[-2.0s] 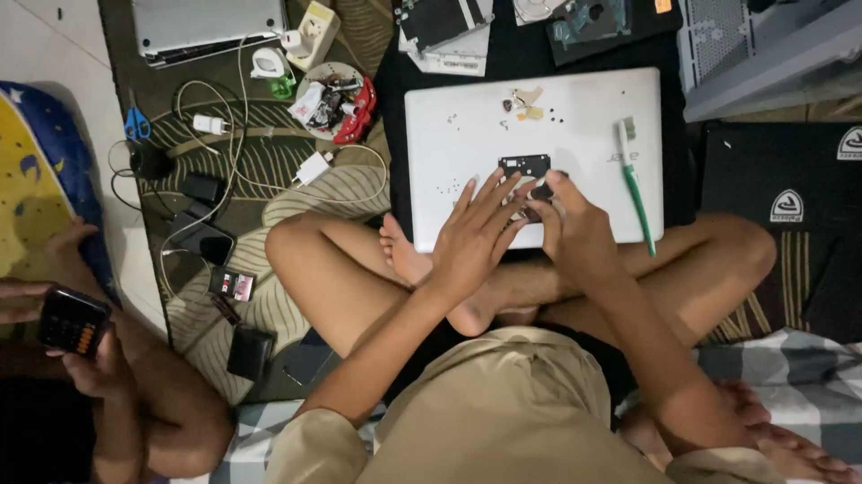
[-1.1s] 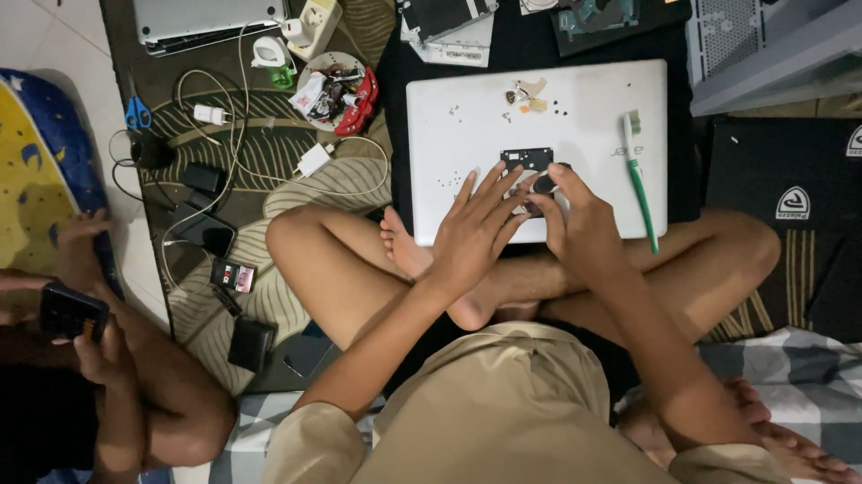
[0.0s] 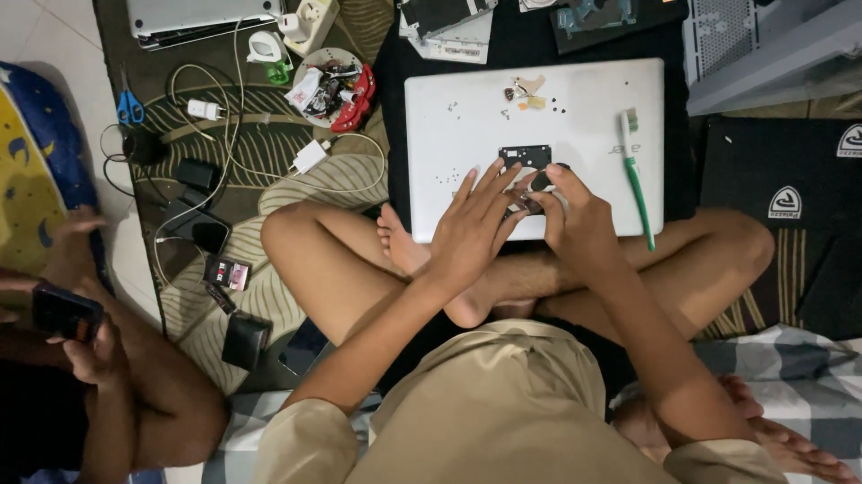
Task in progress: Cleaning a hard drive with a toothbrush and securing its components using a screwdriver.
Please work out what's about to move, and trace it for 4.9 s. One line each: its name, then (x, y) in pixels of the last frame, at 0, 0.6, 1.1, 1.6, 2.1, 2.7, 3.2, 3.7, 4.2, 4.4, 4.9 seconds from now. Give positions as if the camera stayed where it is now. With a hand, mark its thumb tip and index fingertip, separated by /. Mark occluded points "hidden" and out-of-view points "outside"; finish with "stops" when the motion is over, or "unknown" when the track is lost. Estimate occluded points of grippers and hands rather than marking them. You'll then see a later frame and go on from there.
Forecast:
opened black hard drive: (525, 181) (523, 181) (523, 183) (525, 184) (537, 187) (536, 189) (545, 190) (543, 194) (533, 195) (553, 243) (582, 300)
black and white screwdriver: (539, 181) (540, 181) (540, 183) (553, 179) (556, 189) (606, 167) (585, 170) stops
green and white toothbrush: (634, 177) (634, 177) (634, 177) (634, 177) (634, 177) (634, 177) (634, 177) (666, 173) (719, 184) (715, 237) (796, 292)
left hand: (527, 210)/(520, 191) (525, 211)/(521, 188) (525, 213)/(519, 192) (526, 214)/(521, 190) (527, 214)/(520, 195) (526, 214)/(520, 196) (547, 217)/(548, 149) (536, 228)/(545, 153) (532, 208)/(508, 167) (549, 260)/(526, 209) (584, 341)/(553, 255)
right hand: (539, 199)/(543, 175) (536, 199)/(558, 164) (535, 200)/(558, 170) (549, 195)/(579, 160) (548, 204)/(573, 164) (598, 191)/(640, 132) (589, 193)/(625, 149) (618, 199)/(647, 198) (667, 208)/(669, 205) (670, 258)/(624, 225) (661, 317)/(663, 290)

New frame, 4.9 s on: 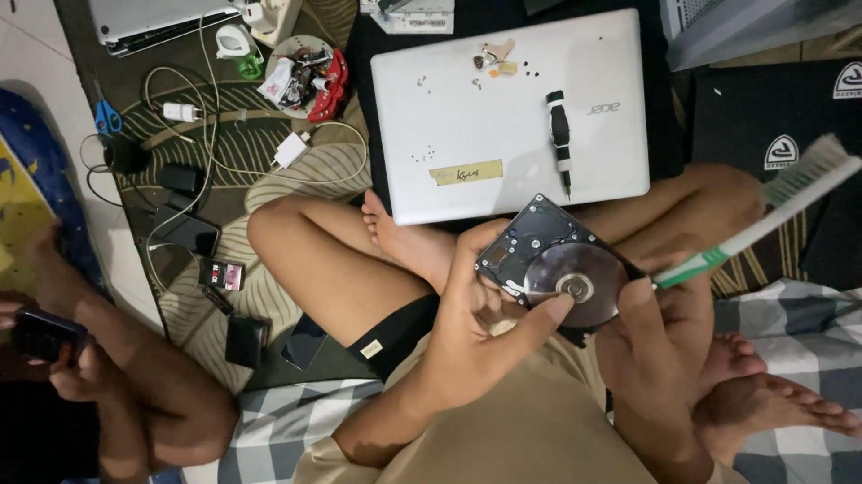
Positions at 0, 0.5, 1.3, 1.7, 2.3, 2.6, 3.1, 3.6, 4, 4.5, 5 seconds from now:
opened black hard drive: (560, 273) (565, 289) (562, 293) (560, 293) (480, 211) (478, 199) (478, 202) (464, 218) (489, 222) (485, 197) (489, 193)
green and white toothbrush: (738, 243) (753, 287) (746, 297) (741, 284) (573, 225) (520, 242) (528, 234) (626, 149) (608, 123) (620, 123) (620, 123)
left hand: (560, 314)/(525, 228) (560, 337)/(526, 242) (558, 338)/(521, 246) (560, 336)/(517, 248) (490, 226)/(450, 189) (434, 198)/(452, 164) (425, 201)/(443, 172) (449, 209)/(444, 188) (466, 195)/(475, 184) (432, 175)/(493, 166) (437, 168)/(491, 165)
right hand: (643, 285)/(645, 258) (653, 317)/(650, 294) (650, 323)/(650, 303) (647, 313)/(647, 292) (580, 245)/(580, 241) (544, 263)/(536, 244) (548, 261)/(545, 240) (636, 168)/(634, 159) (608, 138)/(625, 125) (507, 252)/(505, 216) (502, 252)/(507, 224)

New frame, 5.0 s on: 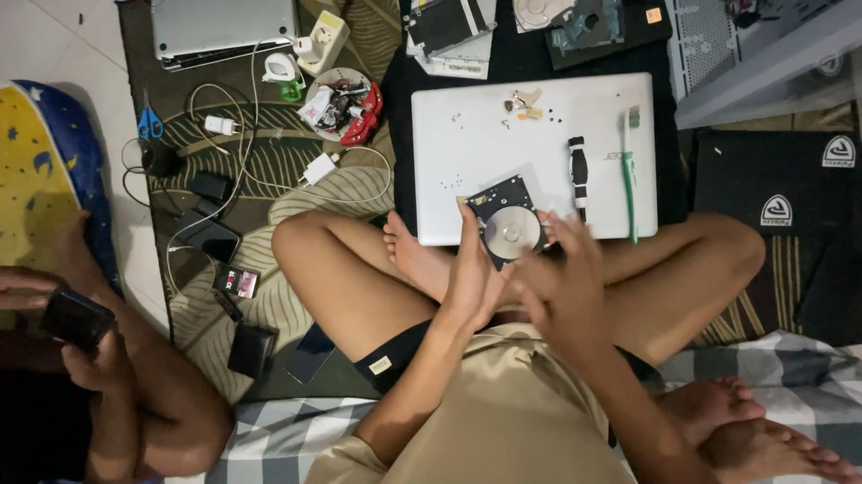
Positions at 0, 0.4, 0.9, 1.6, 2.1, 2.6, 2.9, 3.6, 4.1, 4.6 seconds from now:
opened black hard drive: (506, 225) (503, 224) (510, 227) (532, 239) (525, 245) (519, 196) (524, 190) (535, 199) stops
black and white screwdriver: (579, 176) (579, 176) (579, 176) (579, 176) (579, 176) (579, 176) (586, 163) (596, 180) (587, 183) (554, 195)
left hand: (461, 199)/(508, 200) (458, 199)/(516, 198) (458, 202)/(521, 193) (524, 249)/(520, 218) (517, 252)/(518, 224) (525, 210)/(509, 179) (540, 216)/(507, 156) (541, 229)/(544, 179) (545, 229)/(539, 183) (544, 229)/(538, 184)
right hand: (515, 281)/(521, 255) (510, 270)/(533, 222) (536, 262)/(529, 247) (549, 242)/(569, 201) (557, 244)/(573, 207) (607, 189)/(627, 181) (576, 189)/(596, 148) (572, 198)/(648, 159) (570, 202)/(640, 167) (544, 214)/(571, 192)

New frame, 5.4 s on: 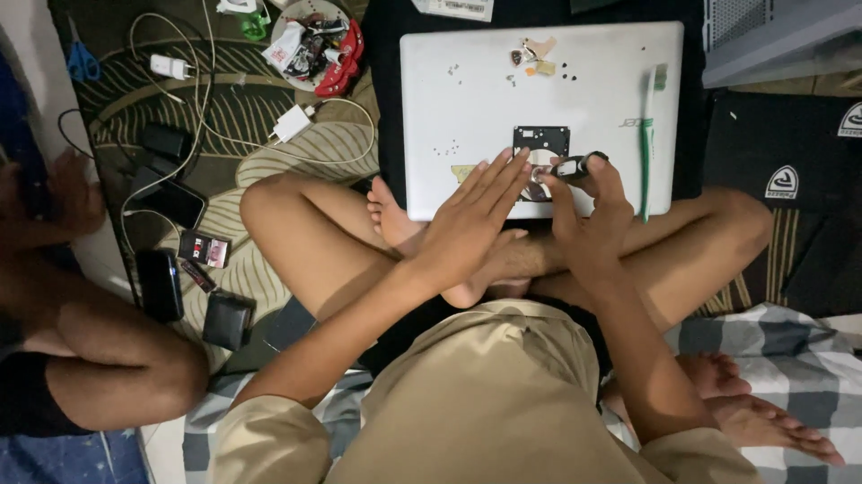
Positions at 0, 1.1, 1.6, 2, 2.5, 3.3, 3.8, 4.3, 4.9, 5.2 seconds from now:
left hand: (527, 230)/(530, 165) (542, 200)/(546, 159) (541, 198)/(540, 162) (538, 197)/(539, 163) (537, 196)/(537, 165) (537, 197)/(537, 165) (536, 197)/(537, 166) (535, 197)/(537, 166) (533, 189)/(537, 157) (535, 184)/(540, 167)
right hand: (559, 180)/(594, 151) (565, 175)/(604, 145) (564, 175)/(603, 142) (561, 174)/(601, 141) (556, 177)/(596, 143) (552, 175)/(596, 143) (544, 178)/(586, 144) (550, 177)/(582, 139) (569, 190)/(584, 166) (568, 191)/(591, 162)

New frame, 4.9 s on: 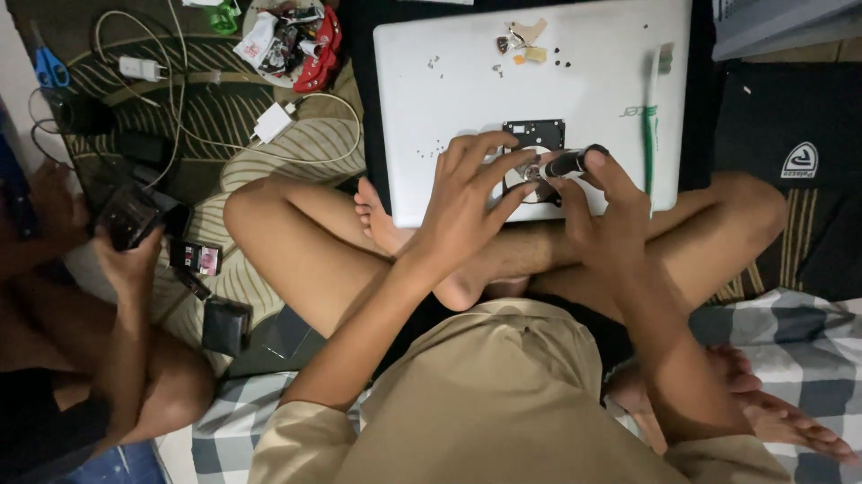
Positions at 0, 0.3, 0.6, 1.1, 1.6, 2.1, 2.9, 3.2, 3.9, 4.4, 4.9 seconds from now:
black and white screwdriver: (563, 164) (567, 163) (566, 165) (562, 170) (559, 164) (556, 172) (565, 158) (566, 159) (557, 166) (556, 167) (661, 175)
left hand: (530, 186)/(535, 151) (532, 181)/(538, 162) (533, 178)/(535, 162) (533, 179)/(535, 168) (533, 176)/(533, 170) (531, 181)/(533, 170) (539, 198)/(532, 155) (535, 196)/(534, 156) (535, 193)/(530, 171) (535, 194)/(530, 173) (534, 201)/(536, 155)
right hand: (570, 184)/(586, 160) (569, 185)/(594, 155) (571, 183)/(590, 153) (547, 182)/(558, 160) (563, 183)/(572, 152) (547, 175)/(558, 162) (561, 172)/(574, 143) (557, 170)/(568, 143) (560, 178)/(563, 160) (537, 180)/(559, 165) (634, 193)/(740, 158)

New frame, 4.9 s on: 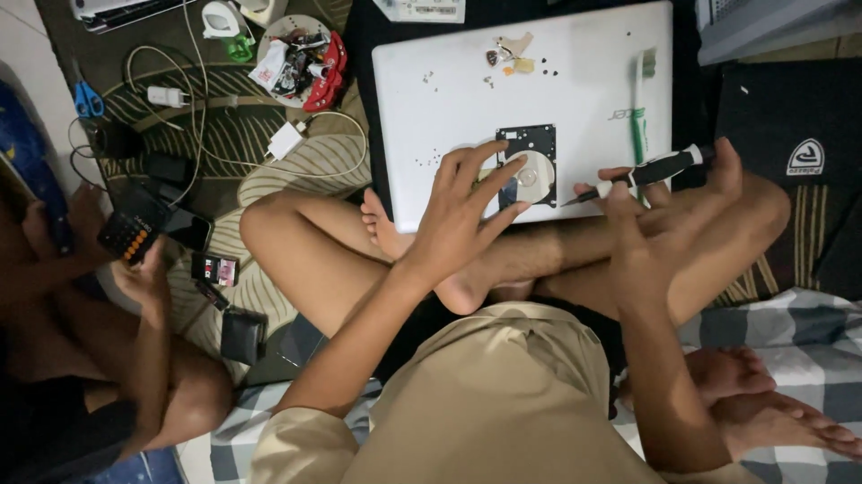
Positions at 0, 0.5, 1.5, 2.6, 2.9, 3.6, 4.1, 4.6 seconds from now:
opened black hard drive: (527, 167) (526, 162) (524, 160) (509, 235) (510, 223) (526, 250) (536, 267) (527, 248)
black and white screwdriver: (646, 173) (644, 188) (625, 208) (573, 270) (552, 314) (585, 355) (595, 366) (587, 352)
left hand: (523, 205)/(523, 161) (522, 204)/(506, 190) (520, 203)/(514, 194) (478, 209)/(520, 192) (454, 205)/(541, 182) (545, 304)/(523, 177) (548, 323)/(537, 197) (535, 270)/(534, 173)
right hand: (622, 193)/(721, 152) (620, 203)/(705, 152) (609, 214)/(670, 171) (538, 261)/(546, 249) (512, 312)/(538, 276) (545, 334)/(558, 337) (549, 343)/(566, 343) (549, 331)/(558, 338)

